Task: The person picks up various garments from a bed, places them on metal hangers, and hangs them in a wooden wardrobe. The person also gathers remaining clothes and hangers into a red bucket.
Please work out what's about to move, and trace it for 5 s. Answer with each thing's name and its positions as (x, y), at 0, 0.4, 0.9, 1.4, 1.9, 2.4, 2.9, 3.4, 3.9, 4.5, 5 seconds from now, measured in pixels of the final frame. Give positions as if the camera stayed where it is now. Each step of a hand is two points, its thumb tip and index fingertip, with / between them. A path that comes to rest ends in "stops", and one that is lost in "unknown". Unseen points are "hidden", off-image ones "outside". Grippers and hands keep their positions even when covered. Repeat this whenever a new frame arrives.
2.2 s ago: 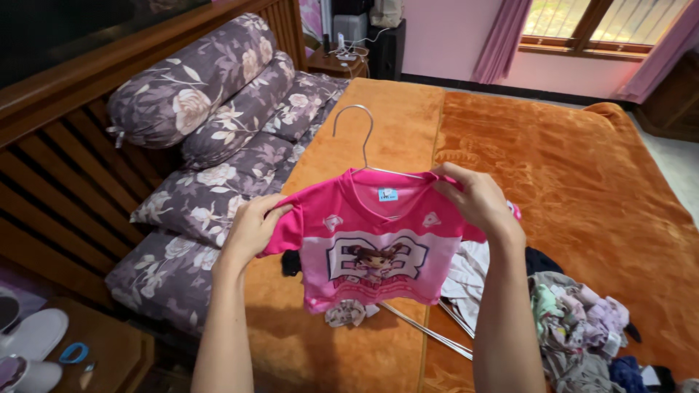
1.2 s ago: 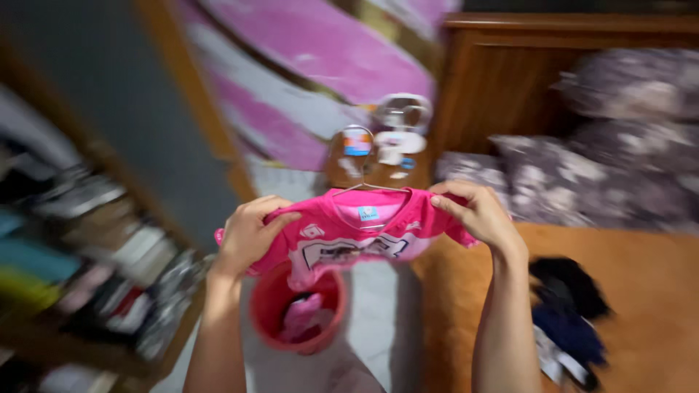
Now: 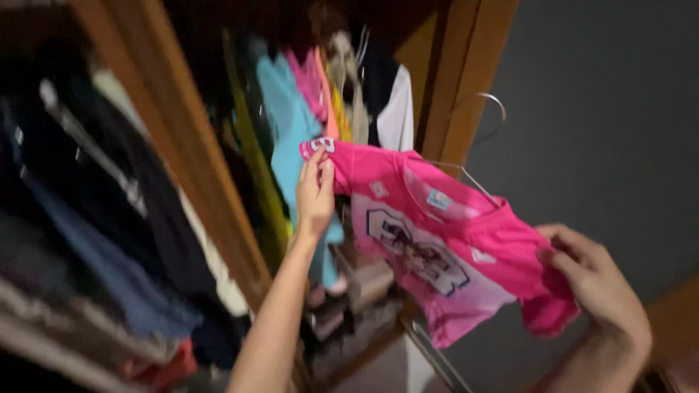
pink child's shirt on a wire hanger: (431, 242) (427, 201) (406, 211) (360, 122) (322, 114) (340, 99) hidden hidden hidden hidden hidden
left hand: (329, 158)/(323, 143) (310, 119)/(282, 109) (318, 89)/(295, 78) (287, 80)/(274, 85) (276, 99)/(284, 101) (395, 156)/(396, 153) outside outside outside outside unknown
right hand: (545, 250)/(527, 236) (540, 227)/(525, 212) (502, 227)/(485, 206) (377, 127)/(369, 111) (319, 79)/(319, 64) (464, 180)/(458, 173) outside outside outside outside outside

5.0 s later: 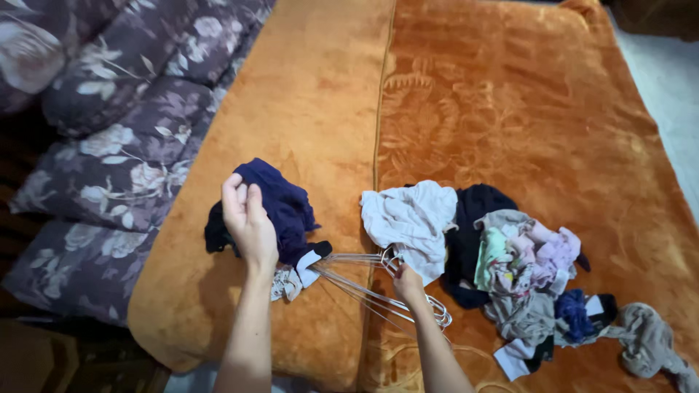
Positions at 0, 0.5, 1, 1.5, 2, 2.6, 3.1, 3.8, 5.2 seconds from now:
navy Vero Beach T-shirt: (280, 210) (318, 282) outside (364, 349) (365, 334) (318, 370) outside outside (416, 336)
metal wire hanger: (384, 282) (409, 269) (412, 263) (457, 218) (424, 189) (437, 302) (334, 302) (272, 286) (401, 208)
left hand: (254, 185)/(249, 177) (284, 188)/(264, 173) (308, 211)/(291, 233) (270, 256)/(244, 261) (275, 255)/(304, 224) (279, 255)/(292, 213) (327, 256)/(315, 264) (171, 315)/(177, 308) (210, 286)/(189, 264)
right hand: (397, 273)/(398, 273) (439, 250)/(439, 245) (394, 287)/(399, 272) (431, 194)/(447, 193) (423, 224)/(434, 210) (465, 294)/(453, 267) (383, 314)/(384, 308) (451, 226)/(433, 216) (508, 216)/(510, 197)

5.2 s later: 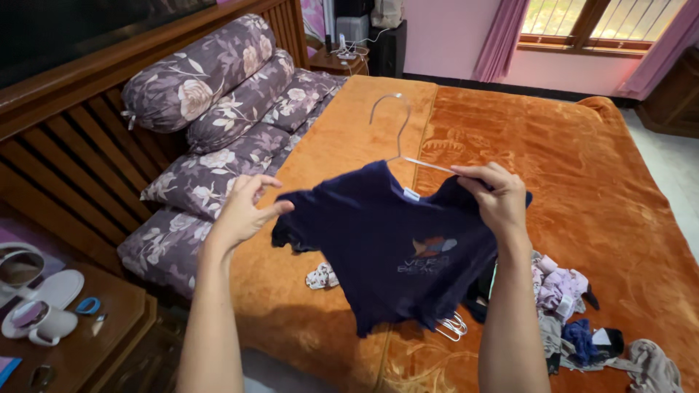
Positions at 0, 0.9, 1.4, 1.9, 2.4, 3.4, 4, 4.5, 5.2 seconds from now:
navy Vero Beach T-shirt: (399, 249) (379, 235) (387, 256) (334, 252) (329, 237) (329, 237) (347, 246) (354, 234) (370, 172)
metal wire hanger: (400, 169) (421, 146) (387, 169) (359, 165) (305, 149) (282, 137) (348, 145) (353, 127) (493, 43)
left hand: (285, 199)/(276, 187) (231, 203)/(229, 199) (311, 193)/(304, 176) (285, 180)/(285, 172) (230, 177)/(228, 167) (205, 166)/(205, 160) (270, 161)/(271, 150) (267, 159)/(259, 150) (245, 297)/(250, 301)
right hand: (458, 180)/(458, 166) (477, 168)/(480, 152) (451, 181)/(452, 166) (444, 179)/(439, 161) (474, 166)/(470, 173) (522, 169)/(524, 165) (437, 163)/(438, 155) (434, 135)/(436, 122) (521, 58)/(526, 43)

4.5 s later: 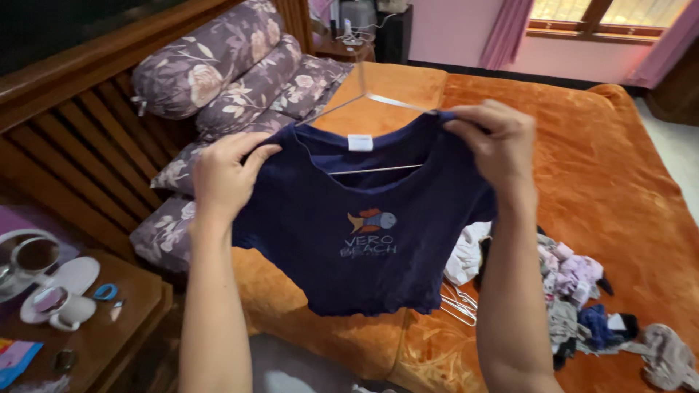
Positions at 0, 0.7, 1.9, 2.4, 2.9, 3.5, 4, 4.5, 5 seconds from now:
navy Vero Beach T-shirt: (363, 224) (379, 161) outside hidden hidden hidden hidden hidden hidden
metal wire hanger: (365, 114) (515, 27) outside hidden hidden hidden hidden hidden hidden
left hand: (275, 145)/(267, 135) (248, 284)/(254, 288) outside unknown
right hand: (449, 124)/(452, 110) (545, 43)/(551, 27) (104, 307)/(91, 306) outside unknown

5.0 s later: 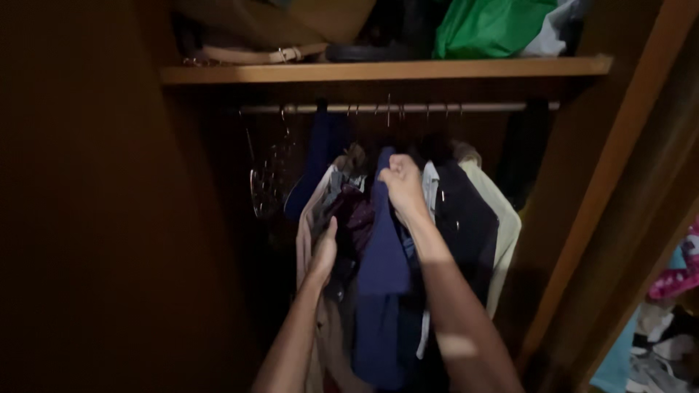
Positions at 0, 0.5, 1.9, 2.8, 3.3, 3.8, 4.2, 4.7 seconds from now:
navy Vero Beach T-shirt: (382, 267) (399, 274) (422, 362) hidden hidden hidden hidden hidden
metal wire hanger: (389, 142) (402, 151) hidden hidden hidden hidden hidden hidden
left hand: (332, 217)/(331, 222) (377, 230)/(377, 228) outside unknown
right hand: (382, 172)/(386, 158) (408, 211)/(405, 191) outside unknown

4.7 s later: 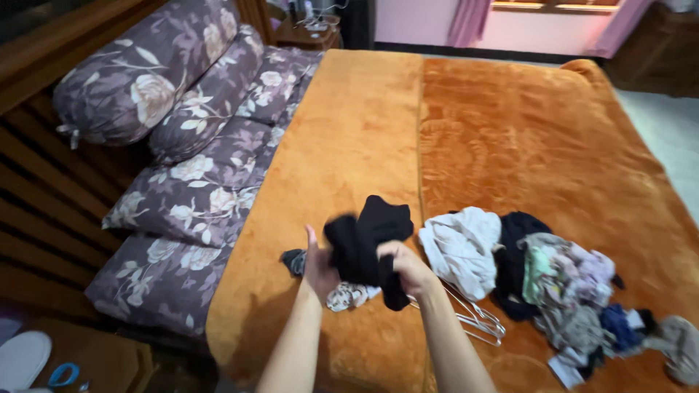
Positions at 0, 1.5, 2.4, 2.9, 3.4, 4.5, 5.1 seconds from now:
black camisole: (369, 246) (391, 310) (428, 294) (432, 292) (439, 286) (378, 302) (390, 294)
metal wire hanger: (464, 313) (464, 313) (464, 313) (464, 313) (464, 313) (436, 279) (452, 259)
left hand: (324, 224)/(351, 231) (423, 294)/(419, 284) (402, 323)/(386, 302) (402, 270)/(395, 269) (338, 241)/(334, 251) (379, 241)/(381, 234) (374, 232)/(373, 216)
right hand: (381, 269)/(374, 266) (417, 272)/(402, 292) (535, 233)/(504, 228) (586, 238)/(555, 234) (650, 223)/(623, 215) (454, 285)/(457, 278) (463, 253)/(461, 254)

